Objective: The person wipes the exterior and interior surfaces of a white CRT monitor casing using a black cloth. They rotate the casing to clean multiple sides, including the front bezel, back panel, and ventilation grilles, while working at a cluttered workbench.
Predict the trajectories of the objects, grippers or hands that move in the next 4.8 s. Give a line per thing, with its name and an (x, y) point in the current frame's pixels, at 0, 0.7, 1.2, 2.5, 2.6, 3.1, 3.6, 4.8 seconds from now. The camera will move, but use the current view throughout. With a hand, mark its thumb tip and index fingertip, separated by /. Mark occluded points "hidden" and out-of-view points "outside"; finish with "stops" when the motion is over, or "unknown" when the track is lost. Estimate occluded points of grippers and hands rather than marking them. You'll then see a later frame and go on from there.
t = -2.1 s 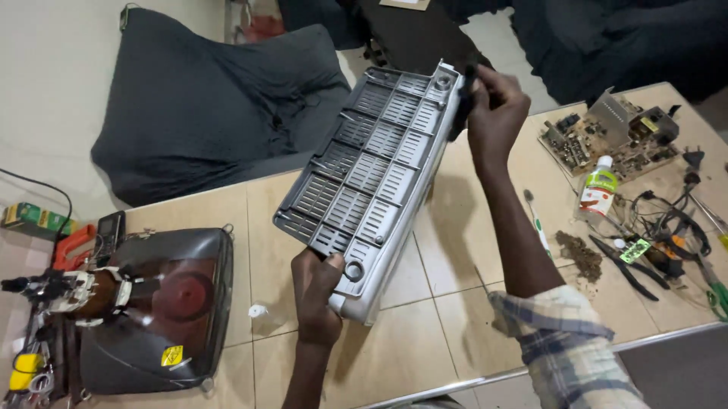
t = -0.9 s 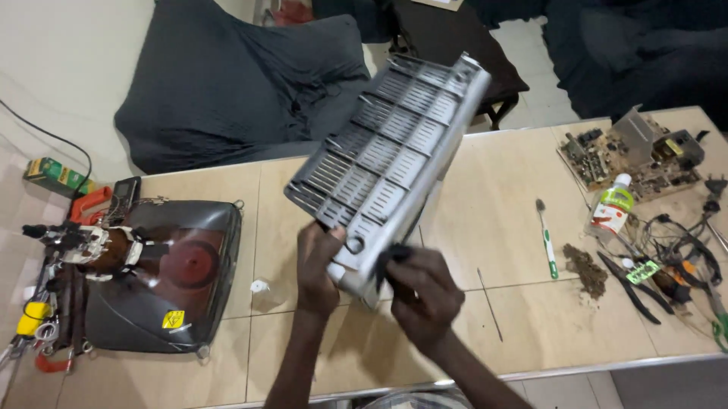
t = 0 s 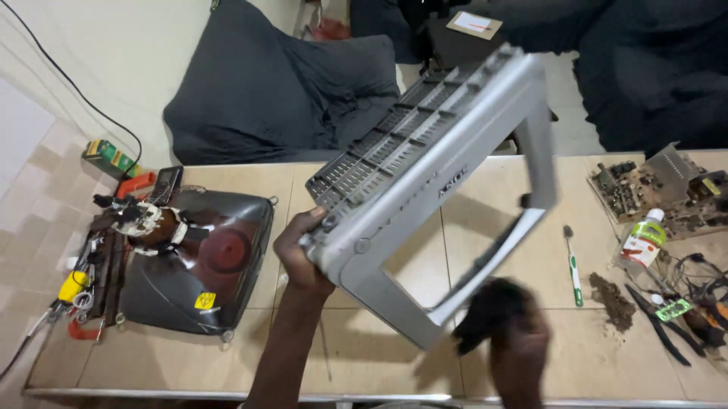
white Sony CRT casing: (438, 199) (472, 233) (440, 258) (421, 263) (421, 261) (418, 266) (408, 262) (413, 245)
black cloth: (489, 312) (498, 278) (479, 304) (474, 301) (475, 297) (456, 285) (437, 274) (382, 225)
left hand: (319, 209)/(341, 198) (325, 267)/(344, 247) (330, 290)/(336, 278) (326, 306)/(336, 293) (327, 305)/(337, 293) (327, 303)/(344, 298) (335, 302)/(317, 284) (386, 280)/(354, 223)
right hand: (502, 312)/(497, 294) (525, 270)/(520, 257) (498, 290)/(492, 281) (489, 306)/(473, 280) (508, 288)/(478, 270) (351, 388)/(347, 395) (445, 269)/(443, 282) (378, 225)/(384, 228)

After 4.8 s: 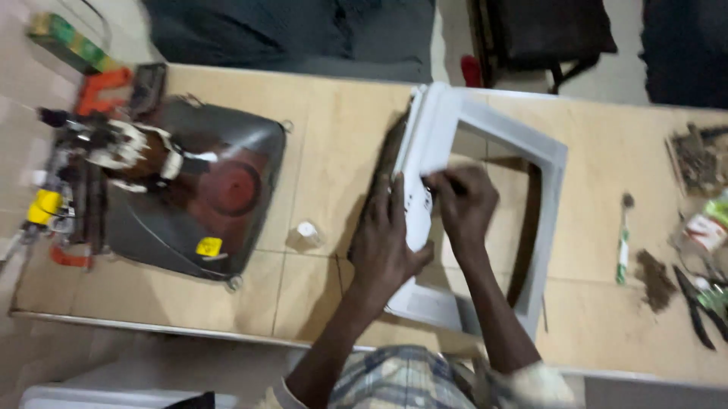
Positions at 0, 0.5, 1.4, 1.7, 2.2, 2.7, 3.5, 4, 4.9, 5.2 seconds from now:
white Sony CRT casing: (469, 214) (472, 216) (476, 217) (475, 219) (481, 221) (461, 218) (483, 229) (485, 221) (469, 200) (469, 203)
black cloth: (432, 184) (452, 168) (462, 234) (443, 259) (442, 262) (418, 252) (425, 244) (429, 230) (421, 205) (425, 210)
thin metal pick tool: (545, 309) (545, 309) (545, 309) (557, 307) (578, 304) (608, 313) (539, 269) (451, 256) (438, 232) (448, 223)
left hand: (429, 250)/(400, 179) (429, 250)/(399, 175) (432, 249)/(401, 172) (433, 249)/(401, 173) (439, 248)/(408, 177) (447, 269)/(445, 255) (412, 233)/(417, 203) (432, 236)/(420, 216) (431, 237)/(432, 205) (433, 236)/(432, 207)
right hand: (427, 183)/(434, 187) (436, 161)/(446, 166) (459, 212)/(458, 209) (557, 270)/(558, 260) (572, 312)/(578, 318) (610, 324)/(608, 324) (542, 286)/(543, 283) (455, 270)/(451, 262) (446, 241)/(438, 231) (456, 233)/(447, 224)

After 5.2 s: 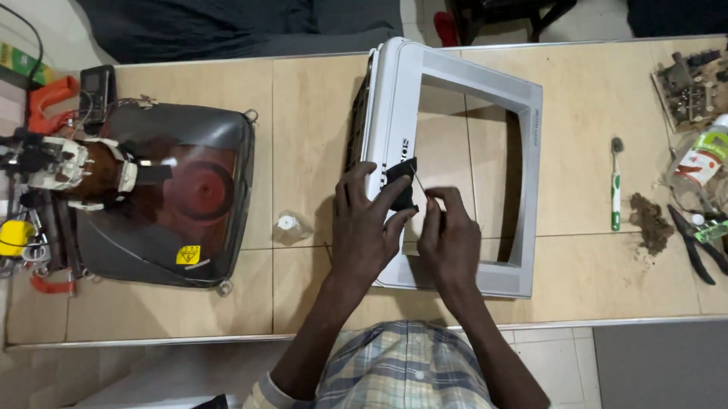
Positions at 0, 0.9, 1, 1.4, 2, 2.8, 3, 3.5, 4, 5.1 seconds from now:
black cloth: (402, 184) (401, 179) (401, 179) (400, 175) (401, 171) (398, 192) (398, 192) (397, 191) (396, 198) (394, 183)
thin metal pick tool: (427, 194) (425, 172) (426, 176) (419, 167) (415, 163) (413, 206) (410, 197) (408, 192) (416, 198) (403, 184)
left hand: (413, 210)/(408, 179) (414, 211)/(411, 190) (414, 211)/(411, 190) (413, 210)/(409, 188) (404, 211)/(406, 183) (401, 203)/(384, 210) (403, 206)/(384, 212) (402, 208)/(394, 185) (400, 210)/(393, 192) (387, 213)/(392, 176)
right hand: (437, 203)/(427, 195) (436, 189)/(428, 179) (436, 189)/(427, 179) (430, 188)/(421, 178) (422, 189)/(416, 171) (425, 223)/(414, 210) (421, 217)/(410, 202) (425, 215)/(413, 197) (428, 215)/(415, 202) (413, 218)/(405, 194)

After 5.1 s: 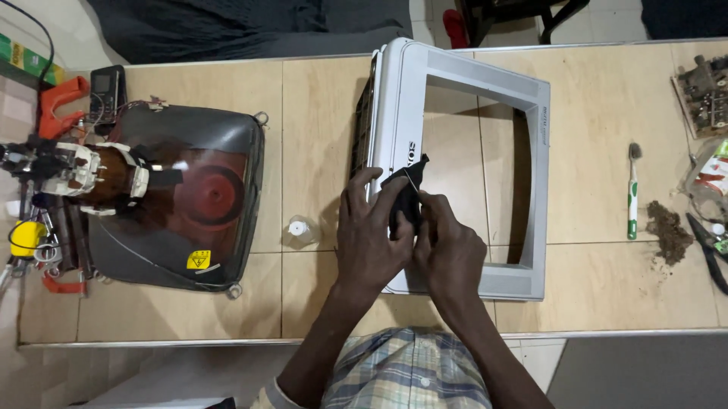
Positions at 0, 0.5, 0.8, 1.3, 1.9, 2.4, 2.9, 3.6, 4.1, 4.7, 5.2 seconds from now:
black cloth: (406, 191) (408, 192) (407, 194) (407, 189) (407, 176) (406, 172) (405, 166) (409, 187) (415, 208) (406, 194) (410, 185)
thin metal pick tool: (417, 193) (422, 187) (425, 184) (421, 186) (421, 179) (420, 172) (418, 170) (427, 212) (461, 222) (442, 203) (435, 207)
left hand: (399, 221)/(405, 184) (398, 219)/(409, 186) (397, 220)/(407, 187) (397, 219)/(409, 186) (398, 216)/(409, 185) (400, 214)/(408, 185) (406, 215)/(406, 184) (406, 205)/(404, 191) (402, 210)/(404, 206) (382, 200)/(386, 177) (418, 207)/(403, 175)
right hand: (425, 226)/(417, 202) (437, 203)/(428, 192) (439, 191)/(430, 185) (433, 201)/(426, 188) (427, 205)/(425, 190) (428, 199)/(423, 181) (416, 196)/(419, 180) (441, 238)/(429, 220) (472, 232)/(459, 231) (452, 215)/(442, 205) (442, 219)/(432, 209)

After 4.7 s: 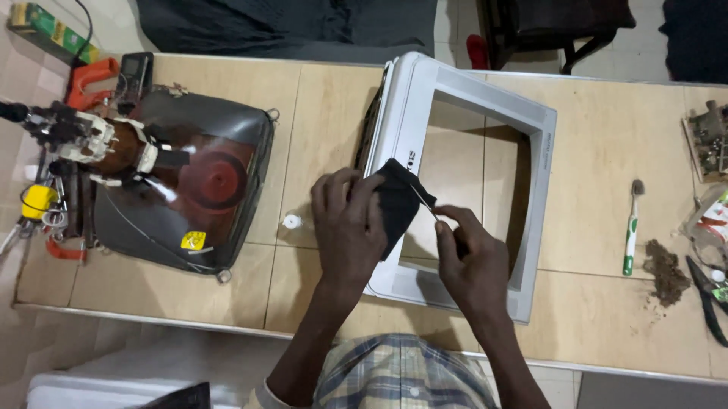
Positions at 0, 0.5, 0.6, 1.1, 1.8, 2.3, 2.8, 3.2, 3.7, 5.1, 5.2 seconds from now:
black cloth: (399, 201) (404, 193) (399, 197) (397, 199) (395, 196) (397, 194) (400, 206) (393, 198) (397, 202) (403, 165) (403, 171)
thin metal pick tool: (433, 214) (426, 217) (428, 211) (423, 212) (424, 210) (414, 202) (432, 209) (420, 201) (421, 195) (429, 167) (435, 178)
left hand: (375, 205)/(382, 182) (410, 215)/(399, 183) (409, 214)/(398, 183) (409, 214)/(397, 188) (405, 218)/(393, 184) (405, 221)/(395, 186) (405, 220)/(394, 178) (405, 218)/(396, 171) stops
right hand: (441, 227)/(432, 216) (431, 229)/(423, 219) (438, 223)/(427, 214) (429, 223)/(421, 213) (431, 226)/(421, 214) (421, 222)/(411, 209) (443, 222)/(429, 210) (435, 220)/(421, 205) (433, 213)/(415, 197) (438, 182)/(424, 170) (442, 190)/(430, 176)

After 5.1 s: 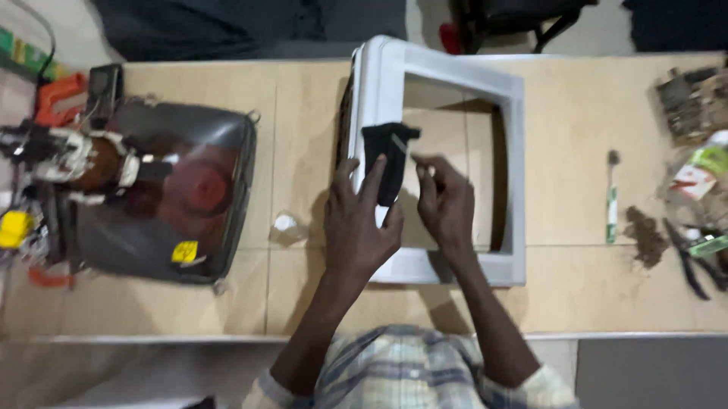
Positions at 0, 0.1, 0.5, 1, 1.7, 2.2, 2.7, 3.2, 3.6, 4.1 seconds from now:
white Sony CRT casing: (435, 166) (435, 170) (429, 171) (430, 162) (428, 158) (429, 165) (421, 164) stops
black cloth: (387, 157) (387, 162) (383, 168) (385, 165) (385, 162) (388, 164) (406, 193) (413, 251) (396, 246) (392, 237)
thin metal pick tool: (412, 157) (419, 165) (403, 181) (409, 154) (406, 174) (408, 167) (437, 202) (544, 232) (533, 234) (531, 244)
left hand: (394, 211)/(383, 161) (395, 209)/(382, 164) (380, 193)/(382, 167) (397, 200)/(383, 165) (393, 198)/(381, 169) (395, 200)/(384, 168) (399, 200)/(392, 201) (401, 226)/(393, 224) (373, 235)/(370, 230) (367, 222)/(363, 220)
right hand: (422, 170)/(408, 160) (426, 178)/(413, 165) (419, 191)/(407, 180) (421, 173)/(411, 169) (418, 187)/(408, 184) (421, 177)/(411, 168) (448, 212)/(437, 206) (551, 243)/(548, 239) (541, 246)/(539, 240) (401, 244)/(402, 213)

